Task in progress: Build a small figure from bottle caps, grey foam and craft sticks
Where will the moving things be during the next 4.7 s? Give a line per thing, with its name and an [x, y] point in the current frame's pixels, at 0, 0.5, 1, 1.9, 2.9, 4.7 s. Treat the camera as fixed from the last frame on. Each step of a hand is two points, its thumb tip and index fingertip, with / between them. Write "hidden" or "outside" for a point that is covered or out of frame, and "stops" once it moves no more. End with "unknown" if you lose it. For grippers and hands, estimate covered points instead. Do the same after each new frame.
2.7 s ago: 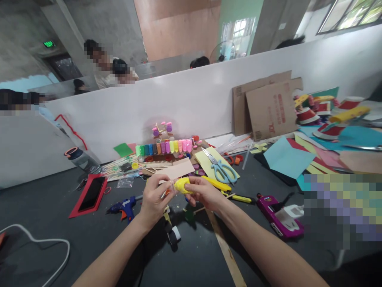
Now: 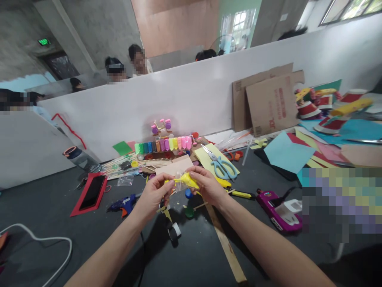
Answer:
yellow clay in clear plastic bag: [187, 181] [185, 185] [185, 185] [184, 187] [175, 174] [130, 186]
small piece of yellow clay: [168, 183] hidden hidden hidden [155, 181] hidden
left hand: [178, 179]/[174, 182] [179, 182]/[175, 185] [182, 185]/[175, 189] [183, 183]/[175, 190] [165, 177]/[164, 181] [126, 187]/[152, 166]
right hand: [188, 173]/[186, 173] [184, 178]/[183, 179] [183, 178]/[182, 179] [182, 179]/[180, 181] [176, 172]/[175, 167] [132, 216]/[126, 177]

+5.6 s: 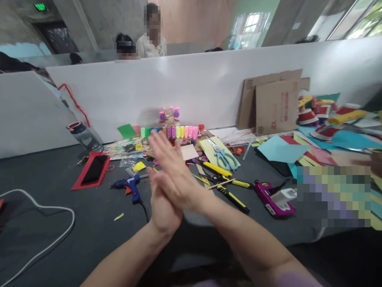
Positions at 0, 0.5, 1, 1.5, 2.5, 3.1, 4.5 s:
right hand: [155, 188]/[148, 148] [142, 194]/[136, 150] [143, 170]/[149, 138] [139, 168]/[146, 134] [181, 147]/[173, 144] [163, 160]/[160, 142] [187, 170]/[184, 166]

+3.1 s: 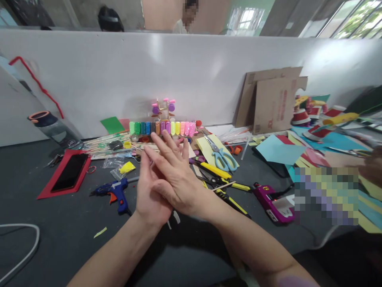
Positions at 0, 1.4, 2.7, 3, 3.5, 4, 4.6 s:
small piece of yellow clay: hidden [186, 178] [169, 192] [170, 192] [168, 194] stops
left hand: [152, 148]/[175, 133] [185, 174]/[188, 172] [168, 191]/[167, 190] [169, 197]/[170, 190] [165, 197]/[167, 190] [164, 197]/[169, 194] [166, 198]/[168, 195]
right hand: [155, 167]/[152, 140] [188, 180]/[184, 176] [169, 195]/[167, 191] [170, 194]/[170, 193] [168, 196]/[168, 196] [169, 193]/[167, 195] [169, 197]/[167, 193]

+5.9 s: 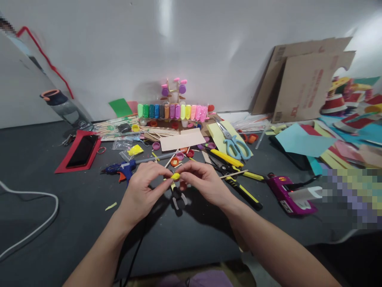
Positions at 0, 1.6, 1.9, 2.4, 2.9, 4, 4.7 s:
small piece of yellow clay: [175, 176] [189, 163] [184, 166] [158, 172] hidden hidden hidden
left hand: [173, 179]/[173, 179] [155, 159]/[156, 161] [157, 159]/[155, 161] [159, 160]/[162, 167] [129, 153]/[141, 162] [114, 150]/[120, 150] [137, 141]/[135, 145]
right hand: [177, 176]/[176, 177] [190, 160]/[188, 160] [184, 165]/[180, 161] [162, 168]/[157, 170] [112, 216]/[115, 179] [144, 188]/[139, 188] [197, 150]/[198, 155]

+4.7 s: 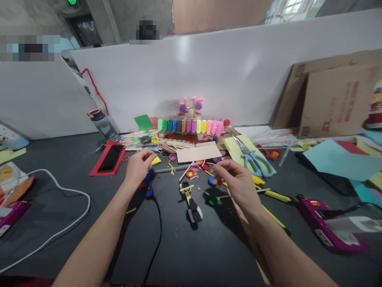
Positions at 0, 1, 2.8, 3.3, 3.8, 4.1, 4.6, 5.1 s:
left hand: [157, 153]/[155, 156] [176, 156]/[176, 152] [177, 167]/[200, 153] unknown
right hand: [213, 164]/[214, 169] [211, 166]/[209, 170] [190, 217]/[181, 170] [190, 199]/[185, 157] [191, 186]/[181, 151] [176, 181]/[179, 150] [194, 188]/[190, 183] [201, 182]/[195, 179]

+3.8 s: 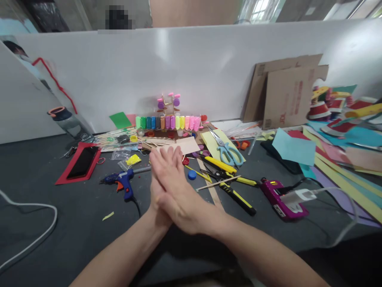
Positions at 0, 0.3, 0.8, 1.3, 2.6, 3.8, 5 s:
small piece of yellow clay: hidden hidden hidden [172, 175] [171, 189] [170, 182] [168, 183]
right hand: [158, 181]/[153, 147] [148, 179]/[152, 147] [168, 183]/[165, 179] [175, 176]/[169, 174] [170, 191]/[171, 190] [165, 188]/[167, 180] [170, 187]/[166, 180]

